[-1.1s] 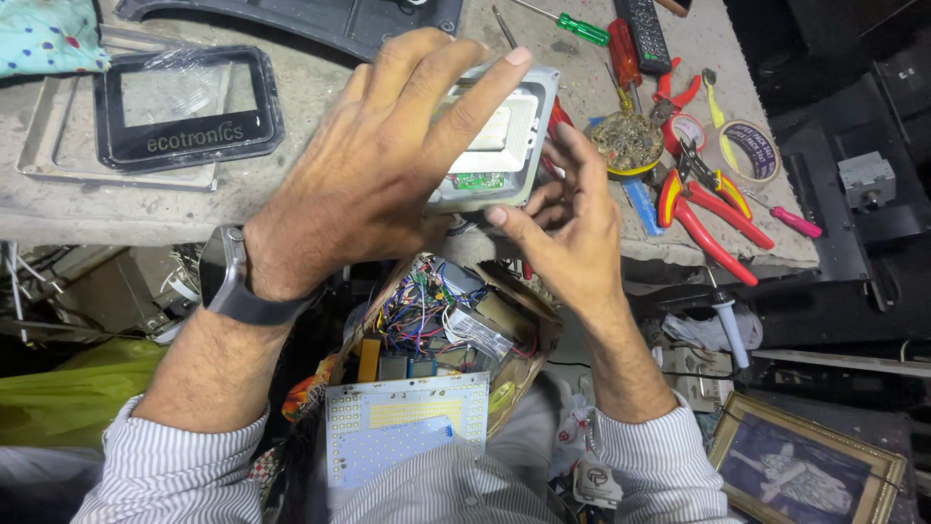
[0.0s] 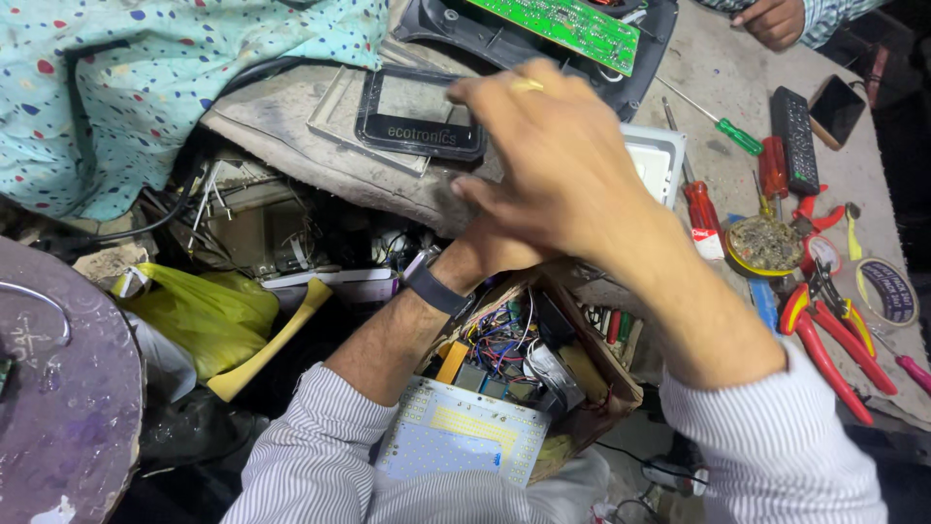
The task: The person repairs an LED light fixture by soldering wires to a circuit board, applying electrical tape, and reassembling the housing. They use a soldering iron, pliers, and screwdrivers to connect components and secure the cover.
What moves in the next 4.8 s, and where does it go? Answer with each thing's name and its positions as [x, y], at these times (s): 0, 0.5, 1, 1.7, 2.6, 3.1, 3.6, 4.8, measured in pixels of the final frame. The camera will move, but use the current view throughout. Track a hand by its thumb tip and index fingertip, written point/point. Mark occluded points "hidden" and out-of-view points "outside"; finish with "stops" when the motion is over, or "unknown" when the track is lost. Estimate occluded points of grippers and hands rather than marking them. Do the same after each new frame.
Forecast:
gray LED floodlight housing: [633, 172] [629, 171] [619, 180] [604, 192] [602, 193] [603, 190] [599, 189] hidden
black ecotronics glass cover: [422, 114] [417, 113] [493, 142] [622, 192] [610, 189] [611, 187] [604, 185] hidden
gray rectangular bezel frame: [375, 116] [375, 116] [375, 116] [375, 116] [375, 116] [375, 116] [375, 116] [412, 97]
left hand: [584, 220]/[584, 139] [596, 240]/[596, 158] [592, 239]/[584, 139] [553, 149]/[560, 91] [579, 168]/[567, 98] [574, 175]/[563, 104] [578, 173]/[572, 104] [582, 172]/[575, 135]
right hand: [476, 190]/[482, 101] [447, 176]/[443, 55] unknown

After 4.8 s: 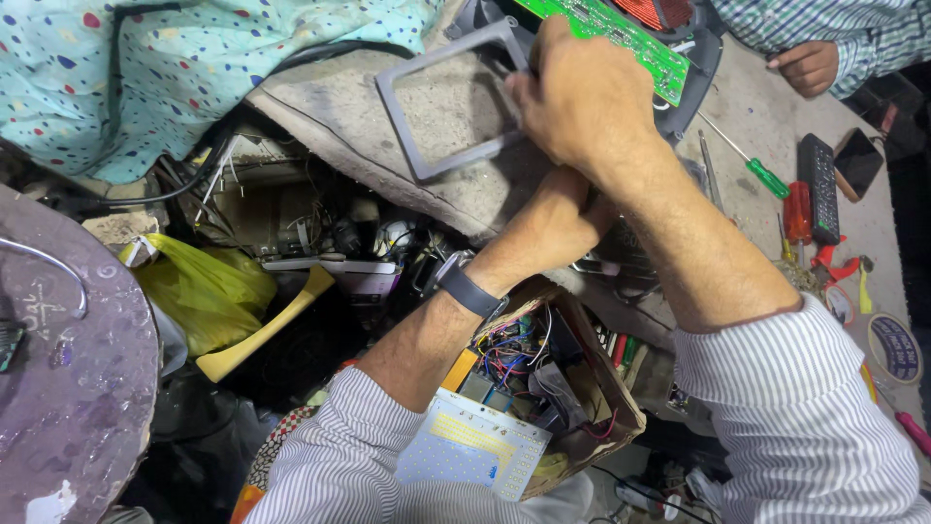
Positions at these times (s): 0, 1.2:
gray rectangular bezel frame: [458, 99] [697, 198]
left hand: [622, 198]/[618, 159] [612, 189]/[606, 129]
right hand: [511, 94]/[546, 64] [686, 285]/[725, 120]

